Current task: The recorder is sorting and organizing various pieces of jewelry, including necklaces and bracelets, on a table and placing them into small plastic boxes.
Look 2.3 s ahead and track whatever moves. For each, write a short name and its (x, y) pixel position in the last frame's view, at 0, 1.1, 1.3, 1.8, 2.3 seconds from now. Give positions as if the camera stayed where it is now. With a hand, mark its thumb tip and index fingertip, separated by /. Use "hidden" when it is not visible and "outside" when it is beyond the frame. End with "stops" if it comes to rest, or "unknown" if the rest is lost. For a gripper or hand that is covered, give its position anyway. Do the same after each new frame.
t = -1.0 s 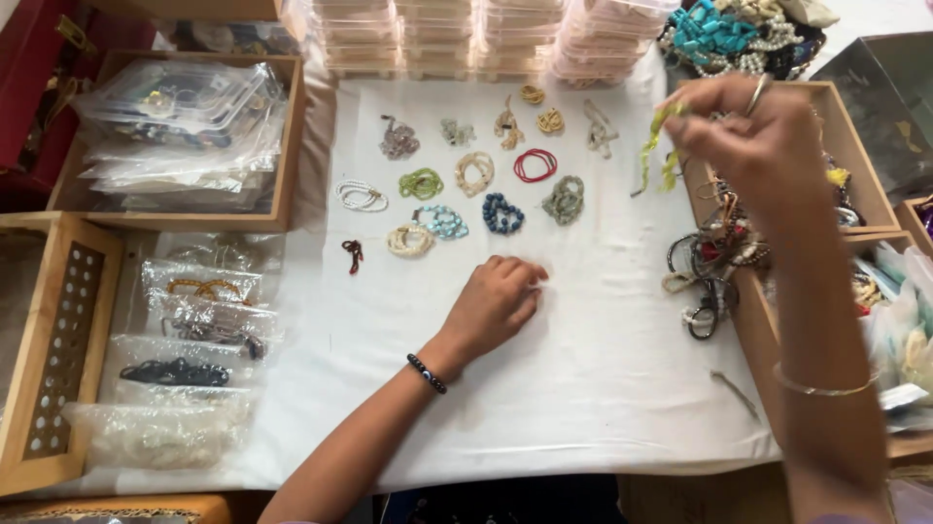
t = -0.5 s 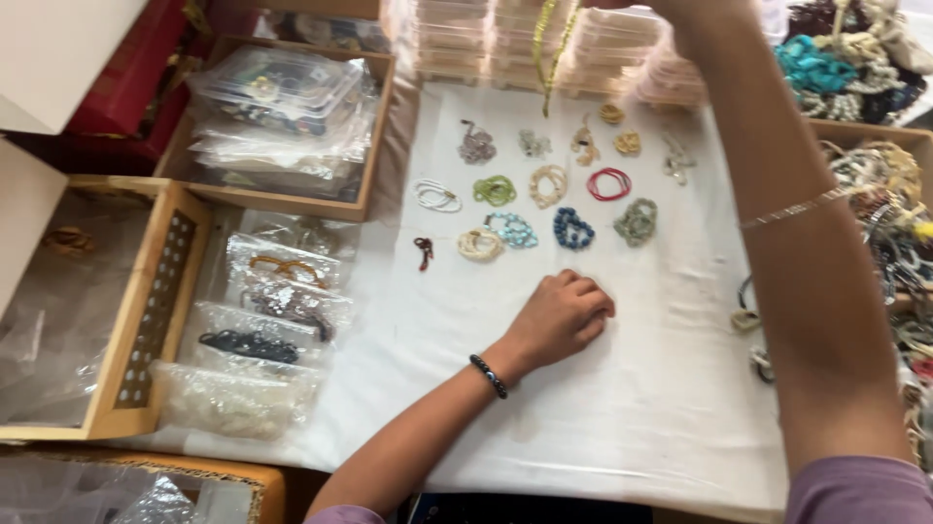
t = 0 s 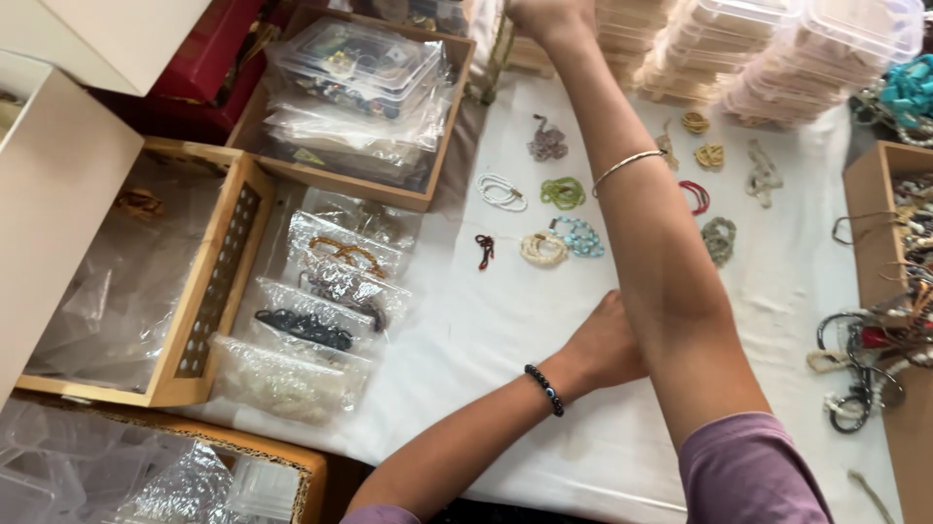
yellow-green bead strand: (496, 61) (503, 88) stops
mauve bead strand: (547, 141) (561, 90) stops
small pale grey-green bead strand: hidden hidden (612, 146) (612, 119) (611, 87)
left hand: (658, 345)/(651, 338) (673, 350)/(671, 343) (668, 341)/(674, 338) stops
right hand: (512, 6)/(519, 2) (574, 84)/(561, 69) (596, 112)/(587, 101) (621, 95)/(612, 87) (517, 189)/(497, 159)

